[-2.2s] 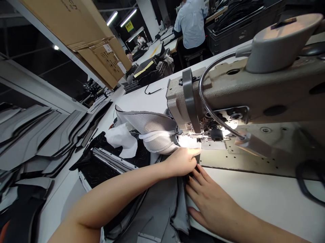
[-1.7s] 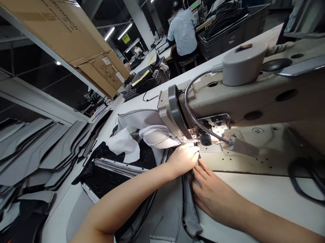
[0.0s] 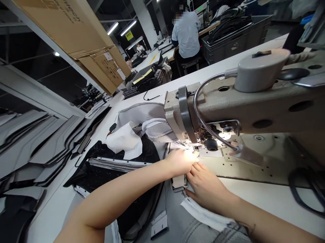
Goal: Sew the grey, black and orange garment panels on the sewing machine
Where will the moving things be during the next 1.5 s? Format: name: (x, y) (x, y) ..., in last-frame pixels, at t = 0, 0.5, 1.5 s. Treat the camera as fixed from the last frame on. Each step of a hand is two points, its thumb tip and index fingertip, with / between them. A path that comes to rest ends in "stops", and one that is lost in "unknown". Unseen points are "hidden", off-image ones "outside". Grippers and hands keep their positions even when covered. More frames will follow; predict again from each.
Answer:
grey, black and orange sewn panel assembly: (142, 164) (141, 163) (113, 184)
left hand: (191, 162)/(194, 158) (190, 161)/(194, 158) (155, 174)/(164, 158)
right hand: (181, 189)/(183, 171) (183, 185)/(184, 172) (176, 183)/(176, 169)

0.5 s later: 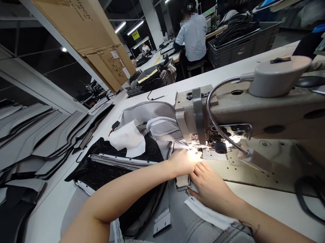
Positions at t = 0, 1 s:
grey, black and orange sewn panel assembly: (145, 162) (116, 181)
left hand: (194, 163)/(198, 160) (159, 174)/(169, 159)
right hand: (186, 187)/(187, 174) (180, 184)/(180, 170)

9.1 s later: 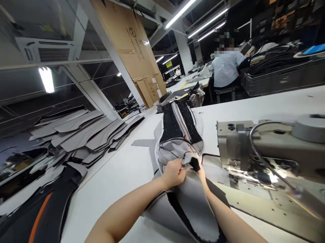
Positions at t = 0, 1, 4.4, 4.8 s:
grey, black and orange sewn panel assembly: (180, 159) (179, 160) (190, 155) (193, 156)
right hand: (186, 163)/(187, 156) (181, 163)/(179, 162) (229, 218)/(216, 205) (247, 201)/(234, 191)

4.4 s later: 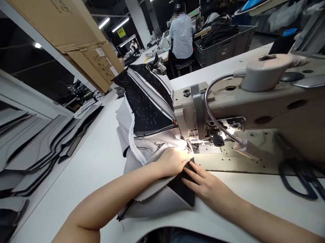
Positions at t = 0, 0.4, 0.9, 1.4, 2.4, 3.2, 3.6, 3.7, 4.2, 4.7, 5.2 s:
right hand: (195, 186)/(184, 180) (206, 166)/(196, 160) (200, 156)/(194, 153) (196, 162)/(192, 157) (201, 195)/(189, 190) (209, 190)/(195, 186) (208, 185)/(195, 184) (208, 186)/(195, 184) (207, 185)/(196, 183) (191, 203)/(183, 198) (185, 201)/(181, 200)

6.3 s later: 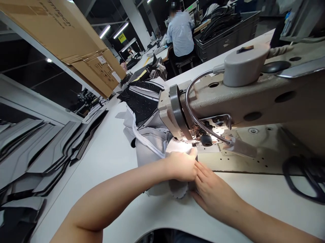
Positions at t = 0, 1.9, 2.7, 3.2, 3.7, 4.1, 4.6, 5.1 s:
grey, black and orange sewn panel assembly: (155, 138) hidden (132, 143) (144, 154) stops

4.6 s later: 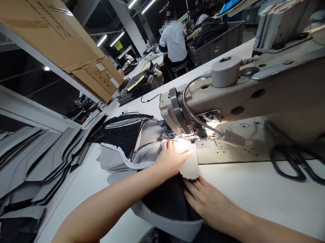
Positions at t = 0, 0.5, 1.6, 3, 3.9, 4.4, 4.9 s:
grey, black and orange sewn panel assembly: (147, 154) (149, 154) (148, 147) (146, 140) (142, 139) (141, 138) (142, 141)
left hand: (181, 161)/(189, 150) (182, 171)/(193, 156) (188, 161)/(190, 160) (190, 145)/(190, 149) (181, 158)/(182, 157) (173, 152)/(182, 149) (192, 174)/(190, 173)
right hand: (191, 200)/(184, 189) (193, 205)/(184, 187) (196, 187)/(188, 177) (197, 162)/(187, 154) (200, 146)/(190, 143) unknown

